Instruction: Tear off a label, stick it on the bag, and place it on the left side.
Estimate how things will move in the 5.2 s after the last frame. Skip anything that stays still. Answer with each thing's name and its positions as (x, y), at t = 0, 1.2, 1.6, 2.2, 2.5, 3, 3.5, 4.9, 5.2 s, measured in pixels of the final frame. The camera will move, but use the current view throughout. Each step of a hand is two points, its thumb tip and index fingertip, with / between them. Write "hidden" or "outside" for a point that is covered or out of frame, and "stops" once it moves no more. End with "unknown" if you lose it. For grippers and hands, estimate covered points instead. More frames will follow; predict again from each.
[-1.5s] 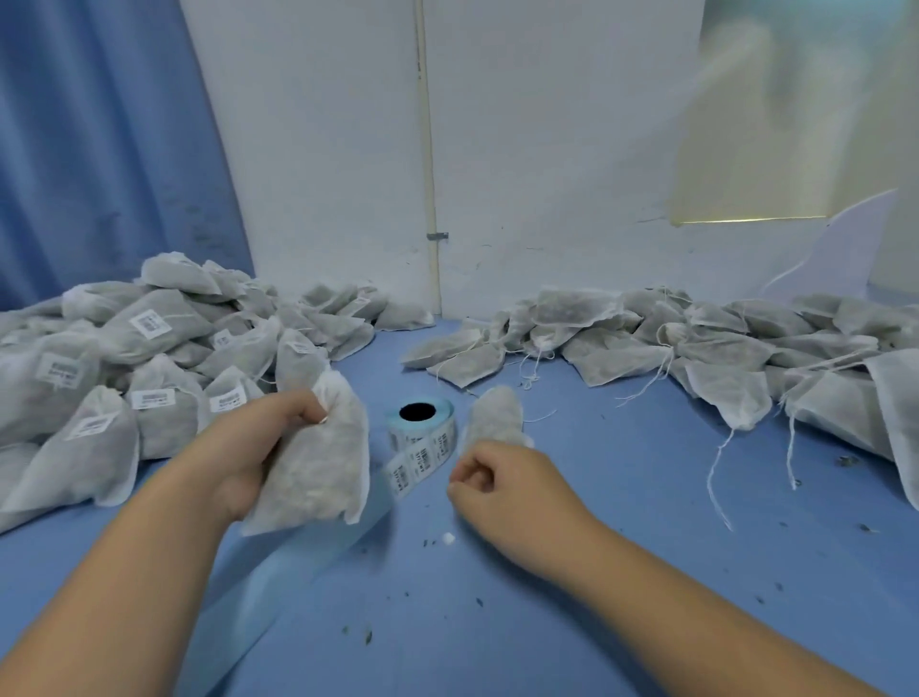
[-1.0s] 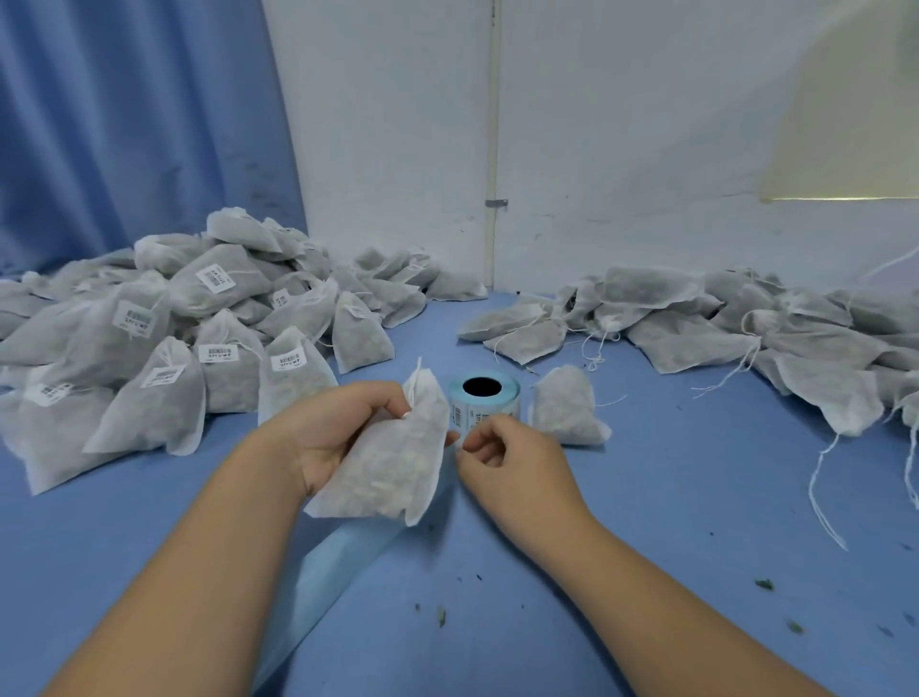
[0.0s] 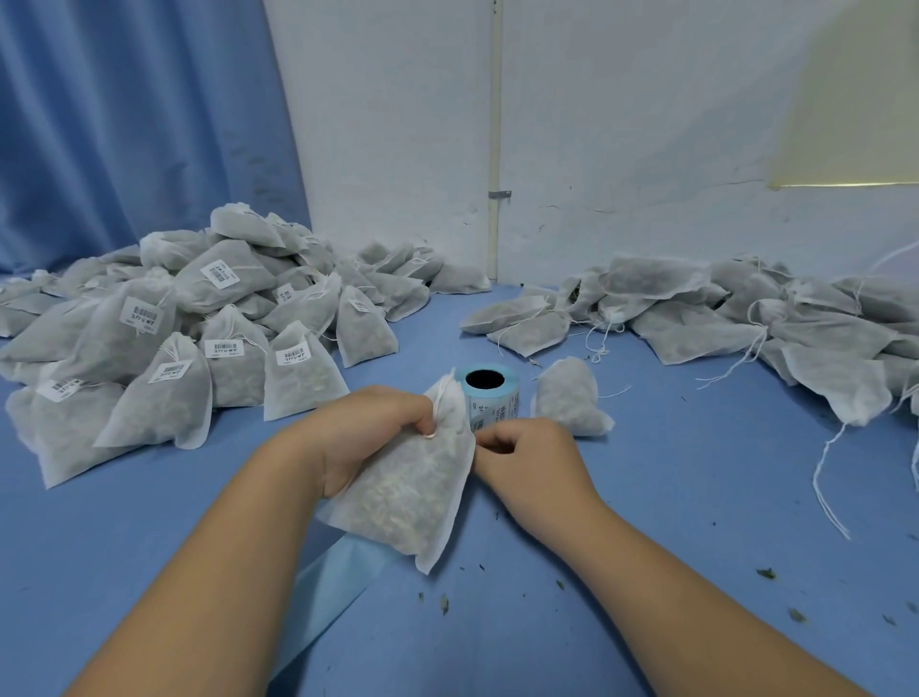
white non-woven drawstring bag: (414, 484) (422, 481) (425, 486) (422, 485) (424, 493) (396, 504) (381, 500) (395, 506) (387, 506)
left hand: (427, 434)/(428, 445) (439, 424)/(430, 425) (443, 425)/(442, 436) (438, 419)/(432, 439) (445, 422)/(449, 440) (428, 447)/(414, 459) (401, 451)/(393, 452) (427, 448)/(420, 465) (419, 450)/(410, 468)
right hand: (457, 441)/(460, 458) (462, 440)/(467, 463) (458, 447)/(457, 457) (461, 441)/(459, 459) (467, 448)/(477, 468) (469, 449)/(469, 465) (471, 445)/(466, 460) (463, 440)/(464, 454) (469, 446)/(476, 460)

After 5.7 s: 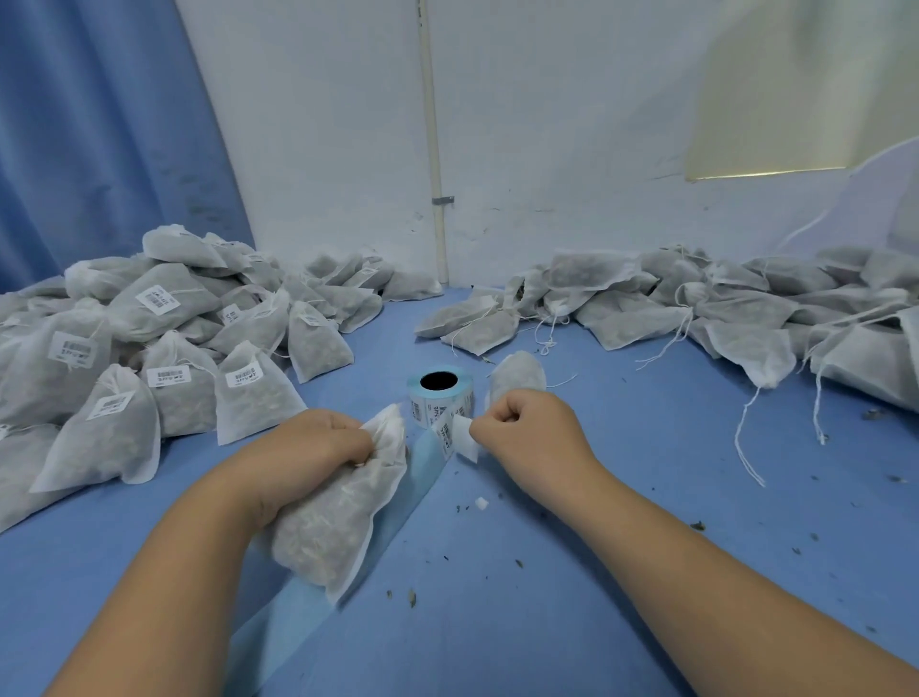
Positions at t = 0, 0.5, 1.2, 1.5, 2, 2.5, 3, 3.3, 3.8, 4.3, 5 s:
white non-woven drawstring bag: (340, 512) (486, 469) (548, 478) (557, 488) (569, 504) (580, 509) (576, 496) (562, 497) (566, 502) (579, 524) (558, 529)
white barcode label: (464, 438) (585, 406) (619, 411) (586, 423) (567, 444) (574, 449) (580, 437) (604, 414) (635, 398) (587, 450) (618, 436)
left hand: (367, 460)/(361, 467) (481, 412)/(486, 436) (534, 428)/(530, 454) (548, 427)/(535, 466) (566, 431)/(556, 463) (578, 461)/(616, 444) (559, 478)/(576, 478) (526, 463)/(540, 455) (548, 444)/(555, 473) (554, 424)/(566, 446) (531, 440)/(532, 478)
right hand: (483, 429)/(497, 436) (619, 402)/(615, 419) (651, 417)/(651, 427) (608, 430)/(625, 444) (586, 449)/(573, 452) (572, 437)/(586, 454) (600, 435)/(595, 448) (638, 420)/(625, 428) (663, 391)/(662, 409) (614, 446)/(610, 450) (639, 425)/(640, 439)

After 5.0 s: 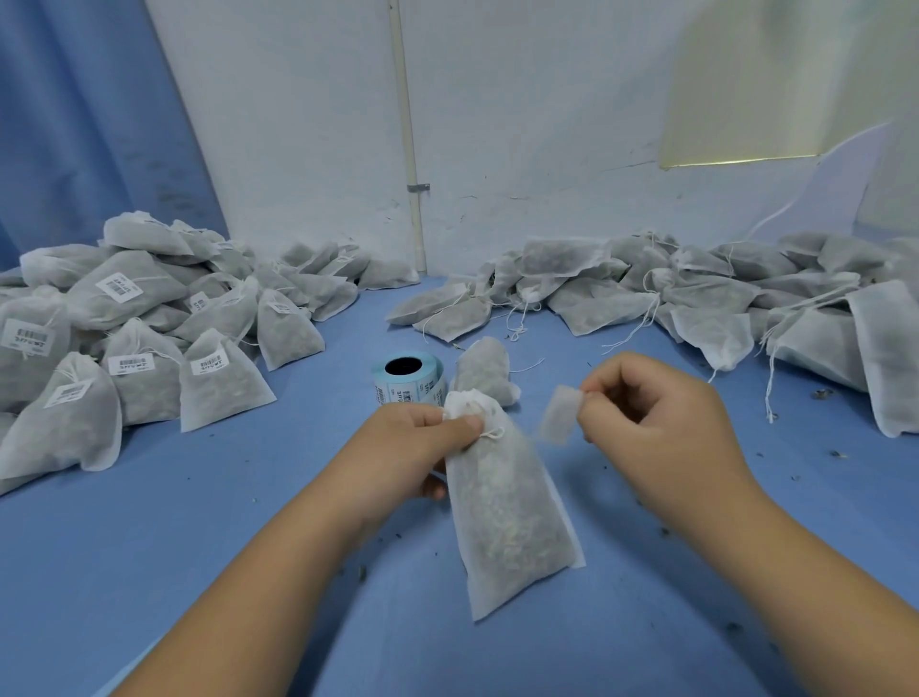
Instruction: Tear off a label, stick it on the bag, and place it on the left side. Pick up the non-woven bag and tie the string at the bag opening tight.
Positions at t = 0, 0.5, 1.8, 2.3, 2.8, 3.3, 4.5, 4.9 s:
white non-woven drawstring bag: (505, 506) (529, 510) (557, 529) (526, 520) (463, 434) (357, 334) hidden hidden
white barcode label: (560, 414) (519, 418) (532, 441) (533, 446) (442, 360) (334, 293) hidden hidden
left hand: (481, 420)/(483, 457) (499, 428)/(500, 458) (543, 455)/(546, 460) (533, 428)/(552, 447) (446, 376)/(474, 382) (295, 364)/(309, 360) (301, 335)/(308, 329) (537, 346)/(553, 342)
right hand: (581, 403)/(579, 416) (549, 408)/(552, 416) (526, 410)/(547, 448) (531, 411)/(539, 439) (476, 440)/(467, 439) (373, 329)/(375, 346) (378, 301)/(367, 305) (597, 365)/(589, 371)

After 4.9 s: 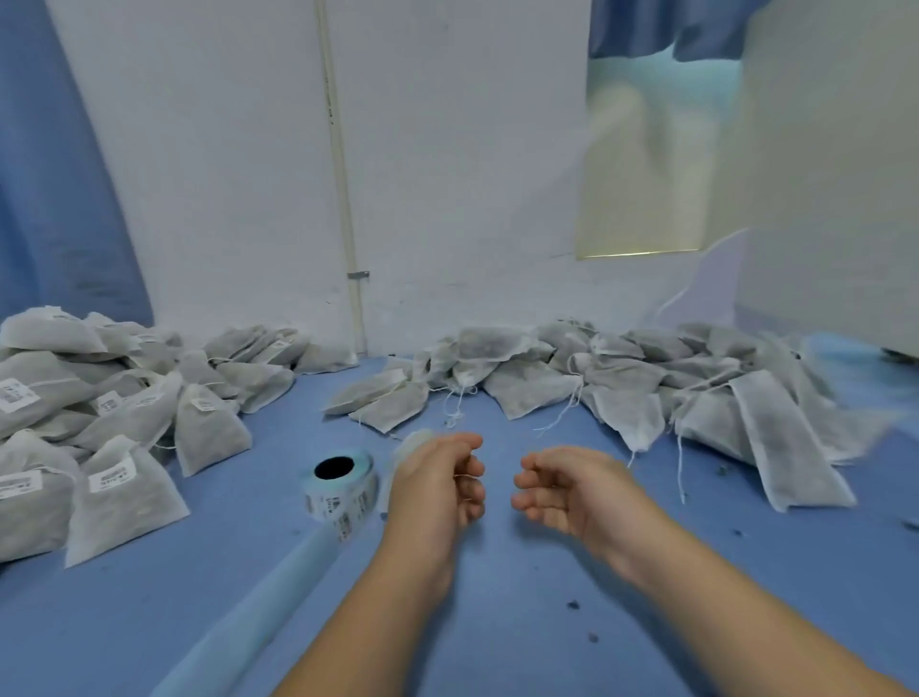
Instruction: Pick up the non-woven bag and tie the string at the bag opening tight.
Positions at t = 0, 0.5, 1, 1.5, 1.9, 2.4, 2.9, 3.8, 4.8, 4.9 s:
white non-woven drawstring bag: (629, 414) (628, 416) (609, 427) (577, 507) (554, 487) (499, 511) (592, 530) (551, 537) (562, 561) (563, 562)
left hand: (467, 448)/(481, 445) (531, 479)/(554, 476) (533, 481)/(558, 472) (592, 504)/(607, 467) (549, 491)/(562, 463) (594, 519)/(607, 511) (612, 488)/(638, 513) (603, 445)/(611, 484) (609, 451)/(613, 482) (613, 453)/(614, 484)
right hand: (525, 464)/(518, 469) (659, 404)/(658, 404) (645, 443)/(650, 450) (597, 481)/(583, 483) (595, 500)/(587, 519) (620, 471)/(619, 491) (669, 438)/(670, 453) (626, 461)/(621, 473) (612, 467)/(620, 474) (613, 468)/(622, 477)

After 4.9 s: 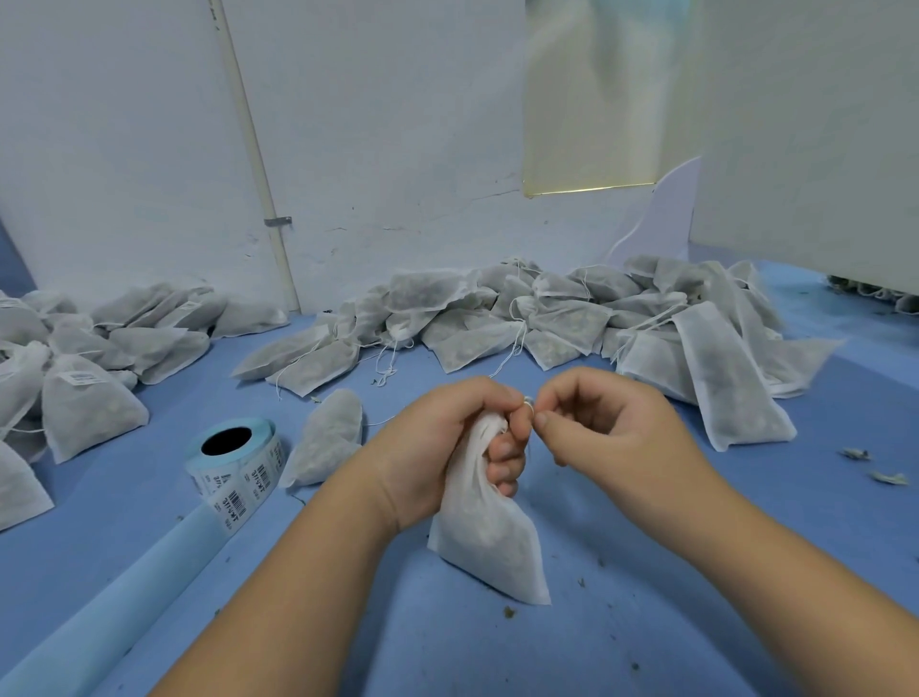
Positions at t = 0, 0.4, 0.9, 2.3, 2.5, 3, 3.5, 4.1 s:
white non-woven drawstring bag: (485, 525) (477, 525) (446, 531) (460, 520) (454, 518) (448, 513) (461, 511) (474, 520)
left hand: (524, 403)/(522, 440) (538, 414)/(532, 453) (544, 425)/(546, 450) (541, 389)/(533, 418) (533, 387)/(522, 418) (525, 391)/(522, 426) (531, 392)/(532, 430) (541, 384)/(542, 418)
right hand: (527, 420)/(532, 430) (538, 437)/(539, 447) (555, 449)/(550, 459) (540, 413)/(529, 414) (531, 409)/(529, 428) (534, 415)/(531, 439) (534, 409)/(544, 427) (541, 411)/(527, 412)

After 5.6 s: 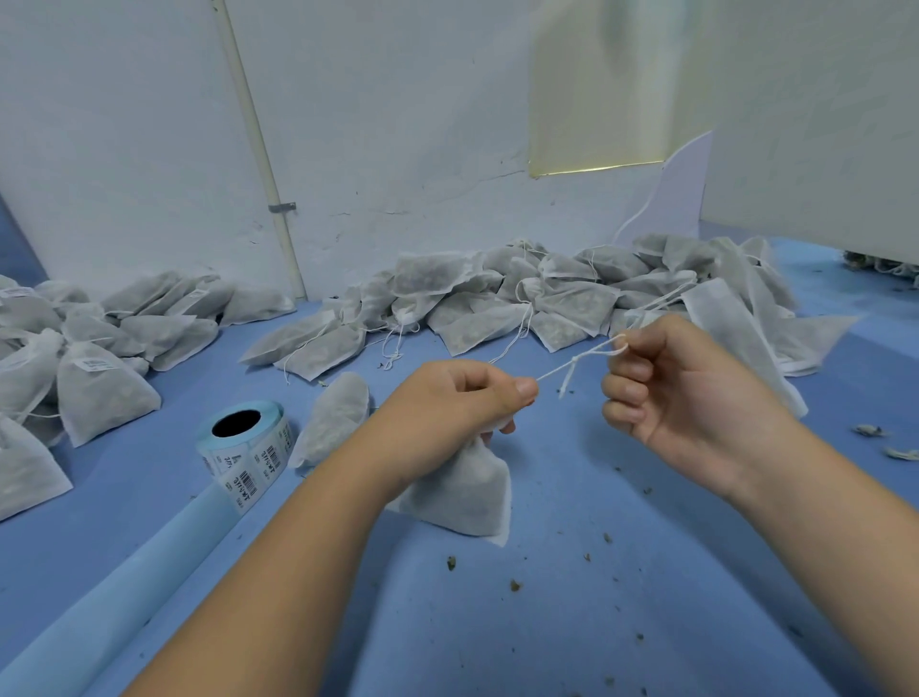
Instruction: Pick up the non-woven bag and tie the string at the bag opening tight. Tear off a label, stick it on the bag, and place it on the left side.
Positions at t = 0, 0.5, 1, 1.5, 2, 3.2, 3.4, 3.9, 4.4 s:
white non-woven drawstring bag: (462, 489) (451, 468) (491, 455) (526, 450) (418, 451) (141, 539) (143, 545) (157, 557) (173, 560)
blue label roll with trailing backing strip: (243, 443) (243, 443) (243, 443) (243, 443) (243, 443) (223, 436) (227, 436) stops
left hand: (546, 383)/(533, 413) (508, 399)/(494, 419) (495, 387)/(484, 418) (527, 385)/(524, 409) (410, 417)/(414, 428) (155, 491)/(159, 504) (157, 497)/(161, 512) (168, 498)/(186, 510) (172, 506)/(202, 508)
right hand: (618, 344)/(637, 350) (624, 344)/(655, 348) (578, 365)/(583, 381) (535, 424)/(532, 435) (505, 432)/(473, 415) (227, 494)/(225, 486) (231, 491)/(231, 486) (231, 484)/(236, 487) (238, 482)/(239, 495)

